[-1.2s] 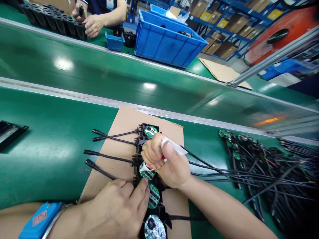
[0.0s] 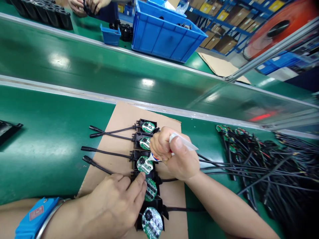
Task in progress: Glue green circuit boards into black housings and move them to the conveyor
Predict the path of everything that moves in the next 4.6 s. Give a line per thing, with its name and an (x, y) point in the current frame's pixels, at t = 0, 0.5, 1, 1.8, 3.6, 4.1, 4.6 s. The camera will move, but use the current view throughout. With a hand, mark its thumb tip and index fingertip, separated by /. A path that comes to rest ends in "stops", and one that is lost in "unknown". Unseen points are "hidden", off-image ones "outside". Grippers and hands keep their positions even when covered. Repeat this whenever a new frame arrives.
white glue tube: (172, 149) (168, 175) (176, 188) (178, 177) (190, 231) outside (170, 232)
left hand: (136, 203)/(145, 185) outside/(150, 220) outside/(149, 217) outside/(147, 215) outside outside outside/(182, 230)
right hand: (178, 136)/(171, 153) (180, 181)/(168, 194) (187, 203)/(176, 211) (188, 189)/(178, 197) outside unknown

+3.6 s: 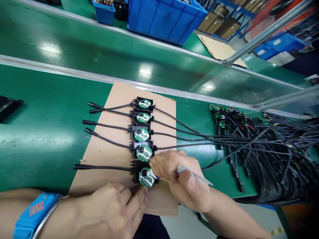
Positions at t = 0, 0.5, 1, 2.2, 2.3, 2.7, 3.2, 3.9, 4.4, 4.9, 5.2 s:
white glue tube: (179, 176) (204, 197) (160, 172) (192, 105) stops
cabled green circuit board in black housing: (147, 177) (147, 177) (147, 177) (150, 175) (151, 173) (150, 172) (145, 169) (144, 168) (150, 170) (149, 167) (149, 168)
left hand: (130, 214)/(148, 202) (132, 213)/(146, 200) (185, 176)/(172, 166) (128, 169)/(127, 172) (128, 173)/(128, 176) (132, 174)/(134, 175) (132, 173)/(135, 173) (129, 184)/(137, 175) (138, 184)/(148, 180) (141, 186)/(156, 173) (141, 191)/(154, 172)

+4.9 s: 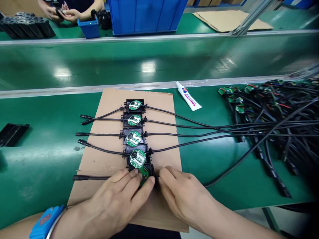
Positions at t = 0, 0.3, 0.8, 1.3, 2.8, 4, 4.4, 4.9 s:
cabled green circuit board in black housing: (138, 158) (138, 158) (138, 158) (138, 158) (136, 154) (140, 154) stops
cabled green circuit board in black housing: (145, 174) (146, 174) (142, 177) (140, 171) (142, 181) stops
left hand: (135, 196)/(151, 180) (137, 201)/(150, 178) (126, 195)/(142, 184) (124, 177)/(127, 181) (121, 152)/(125, 156) (131, 166)/(137, 161) (133, 165)/(141, 164) (132, 167)/(146, 157)
right hand: (164, 180)/(165, 189) (164, 178)/(163, 186) (166, 184)/(157, 183) (126, 197)/(129, 185) (146, 164)/(139, 155) (162, 166)/(154, 160) (157, 155)/(158, 163) (158, 154)/(156, 161)

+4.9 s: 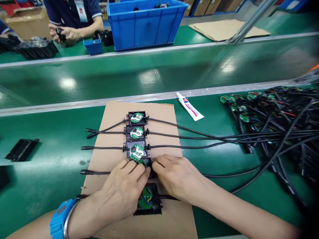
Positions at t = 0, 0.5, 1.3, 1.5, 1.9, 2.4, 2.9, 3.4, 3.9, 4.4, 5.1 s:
cabled green circuit board in black housing: (137, 151) (137, 151) (137, 149) (136, 147) (135, 147) (136, 146) (138, 148) (138, 147) (139, 148) (141, 148) (140, 159)
left hand: (136, 183)/(149, 171) (138, 186)/(152, 171) (120, 152)/(124, 150) (121, 150)/(124, 149) (122, 150)/(125, 150) (119, 153)/(122, 157) (131, 157)/(136, 158) (129, 156)/(137, 156) (128, 159)/(143, 150) (129, 160)/(146, 150) (119, 135)/(122, 134)
right hand: (161, 169)/(160, 175) (162, 168)/(160, 176) (157, 153)/(157, 160) (153, 153)/(151, 156) (144, 155)/(142, 154) (144, 157)/(142, 158) (156, 156)/(155, 157) (153, 149)/(157, 156) (154, 149)/(154, 155) (154, 147)/(151, 151) (157, 136)/(159, 143)

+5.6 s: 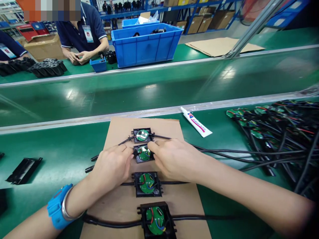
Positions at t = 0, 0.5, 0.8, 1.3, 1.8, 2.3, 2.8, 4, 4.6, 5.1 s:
cabled green circuit board in black housing: (144, 153) (144, 153) (144, 153) (144, 154) (147, 152) (147, 151) (147, 152) (147, 159) stops
left hand: (130, 154)/(132, 155) (132, 152)/(133, 156) (129, 154)/(132, 156) (128, 164)/(139, 150) (140, 159)/(144, 153) (141, 160)/(146, 159) (137, 161)/(151, 153) (128, 134)/(127, 137) (129, 137)/(130, 138) (129, 141)/(130, 144)
right hand: (158, 155)/(155, 154) (155, 162)/(158, 166) (155, 160)/(153, 162) (154, 161)/(148, 156) (165, 160)/(163, 160) (160, 150)/(160, 154) (158, 151)/(157, 153) (161, 137)/(161, 142) (150, 139)/(149, 141) (152, 146)/(150, 149)

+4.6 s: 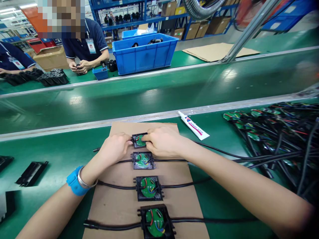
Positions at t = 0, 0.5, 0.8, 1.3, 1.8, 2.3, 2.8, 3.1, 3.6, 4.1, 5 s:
cabled green circuit board in black housing: (141, 140) (142, 145) (142, 145) (142, 144) (145, 146) (144, 146) (143, 147) (145, 146) (144, 145) (141, 148) (138, 156)
left hand: (129, 141)/(130, 141) (129, 145)/(130, 148) (127, 145)/(127, 147) (129, 155)/(135, 144) (139, 150)/(142, 149) (136, 151)/(144, 151) (136, 151)/(144, 151) (137, 152)/(148, 147) (136, 153)/(147, 145) (129, 145)/(140, 140) (131, 202)/(127, 192)
right hand: (148, 142)/(148, 144) (150, 149)/(149, 152) (150, 149)/(151, 152) (149, 150)/(149, 150) (162, 151)/(154, 147) (155, 143)/(155, 147) (154, 145)/(156, 149) (156, 147)/(153, 148) (154, 145)/(152, 146) (154, 144)/(152, 144) (157, 195)/(149, 174)

